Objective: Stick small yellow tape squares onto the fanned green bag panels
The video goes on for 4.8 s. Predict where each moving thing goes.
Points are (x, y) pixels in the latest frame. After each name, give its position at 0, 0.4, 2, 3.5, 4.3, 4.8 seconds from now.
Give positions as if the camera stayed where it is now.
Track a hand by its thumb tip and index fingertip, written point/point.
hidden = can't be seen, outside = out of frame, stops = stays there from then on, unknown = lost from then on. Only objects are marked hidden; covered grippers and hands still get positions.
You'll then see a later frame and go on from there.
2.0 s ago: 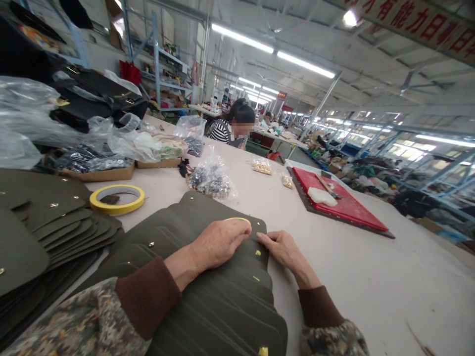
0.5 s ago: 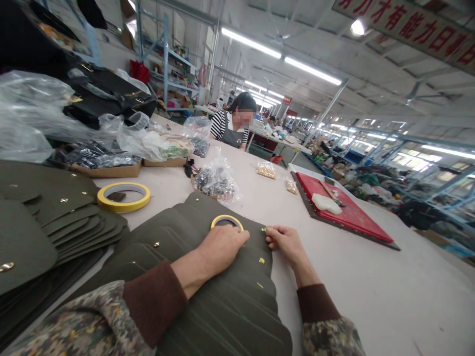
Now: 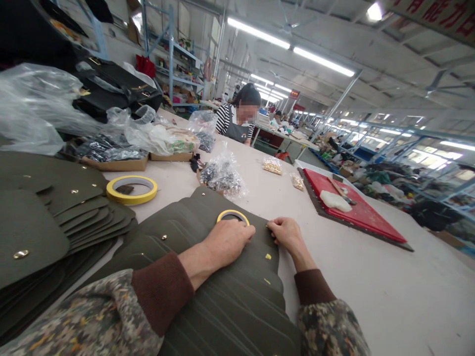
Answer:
thin yellow tape roll: (233, 221) (232, 221) (240, 202) hidden hidden hidden
fanned stack of green bag panels: (212, 272) (212, 272) (212, 272) outside hidden hidden
left hand: (247, 241)/(247, 241) (247, 240)/(247, 241) (256, 212)/(259, 213) unknown

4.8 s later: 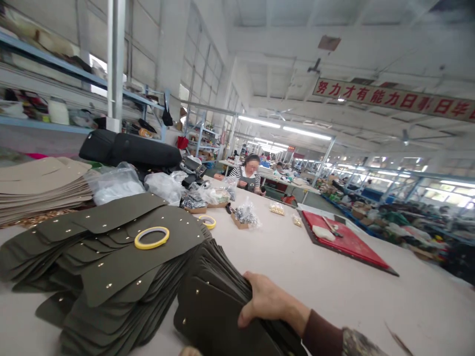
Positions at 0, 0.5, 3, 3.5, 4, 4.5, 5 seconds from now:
fanned stack of green bag panels: (226, 311) (266, 296) (257, 261) (249, 262) (251, 261) (252, 272) (249, 279)
right hand: (242, 331)/(241, 292) (285, 293)/(270, 264) unknown

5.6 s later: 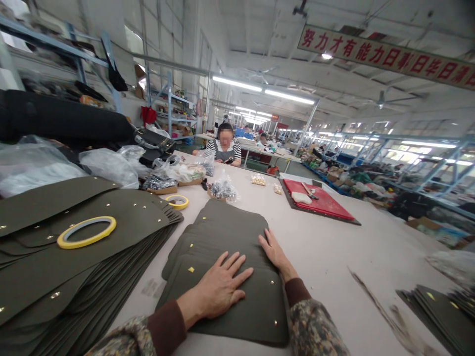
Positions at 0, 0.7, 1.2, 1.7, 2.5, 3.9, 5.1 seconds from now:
thin yellow tape roll: (87, 232) (87, 232) (87, 232) (93, 227) (223, 305) (227, 305) (226, 300)
left hand: (242, 295)/(253, 271) (196, 253)/(187, 237) (180, 253)/(180, 240) (94, 235)/(93, 241) (231, 340)/(233, 346) (253, 342)/(254, 354) (237, 334)/(238, 337)
right hand: (258, 235)/(264, 229) (265, 243)/(268, 235) unknown

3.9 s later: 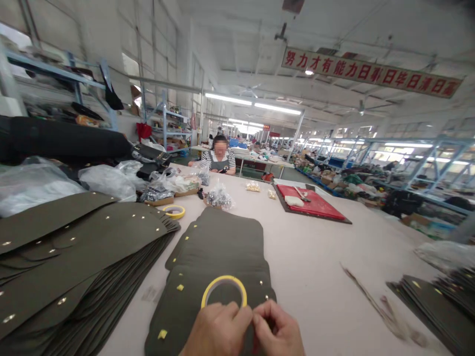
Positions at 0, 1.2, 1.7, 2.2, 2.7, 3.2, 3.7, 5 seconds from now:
thin yellow tape roll: (224, 299) (224, 300) (224, 302) (228, 306) (232, 310) (243, 305) (236, 309) (233, 302)
small yellow tape square: hidden (264, 328) (255, 351) outside stops
small yellow tape square: hidden hidden hidden hidden hidden hidden (259, 301) (248, 332)
left hand: (246, 324)/(248, 336) (235, 328)/(237, 331) (233, 327)/(236, 329) (237, 321)/(248, 301) (247, 338)/(253, 317) (255, 326)/(257, 333) (251, 335)/(249, 341) (246, 319)/(254, 297)
right hand: (255, 307)/(258, 321) (277, 337)/(280, 345) (268, 337)/(267, 347) (267, 337)/(262, 336) (261, 337)/(251, 343) (268, 312)/(268, 318) (266, 310)/(265, 316) (267, 321)/(263, 316)

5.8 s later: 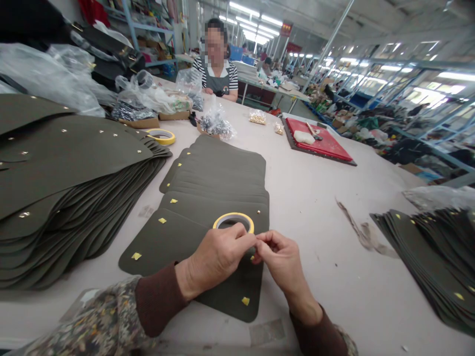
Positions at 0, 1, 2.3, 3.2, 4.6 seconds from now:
small yellow tape square: hidden (255, 237) hidden (247, 244) (247, 244)
left hand: (247, 244)/(250, 250) (237, 240)/(238, 244) (247, 235)/(246, 243) (242, 240)/(242, 243) (245, 239)/(250, 238)
right hand: (258, 239)/(257, 244) (262, 242)/(260, 245) (257, 238)/(254, 241) (259, 224)/(261, 221) (260, 240)/(250, 243)

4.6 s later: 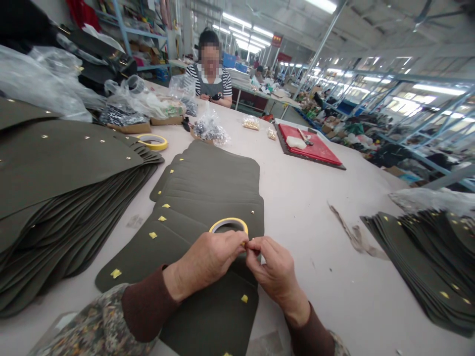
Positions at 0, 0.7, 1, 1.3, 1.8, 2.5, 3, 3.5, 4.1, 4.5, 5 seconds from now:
thin yellow tape roll: (229, 232) (225, 229) (225, 229) (221, 225) (224, 221) (226, 226) (229, 214) (222, 219) (220, 221) (223, 217) (228, 219)
small yellow tape square: hidden (253, 239) (253, 238) (252, 237) hidden hidden (244, 255) stops
left hand: (240, 248)/(246, 247) (236, 248)/(236, 252) (237, 250)/(237, 253) (235, 243)/(235, 245) (235, 238)/(238, 239) (239, 238)/(245, 237) (241, 230)/(242, 235) (236, 235)/(235, 239) (233, 237)/(234, 240) (235, 231)/(238, 231) (240, 233)/(248, 220)
right hand: (255, 249)/(246, 253) (256, 238)/(256, 243) (254, 238)/(251, 240) (257, 240)/(257, 243) (251, 249)/(252, 256) (251, 238)/(245, 242) (254, 221)/(253, 226) (249, 222)/(247, 226) (250, 226)/(248, 230) (249, 229)/(249, 233) (250, 232)/(243, 234)

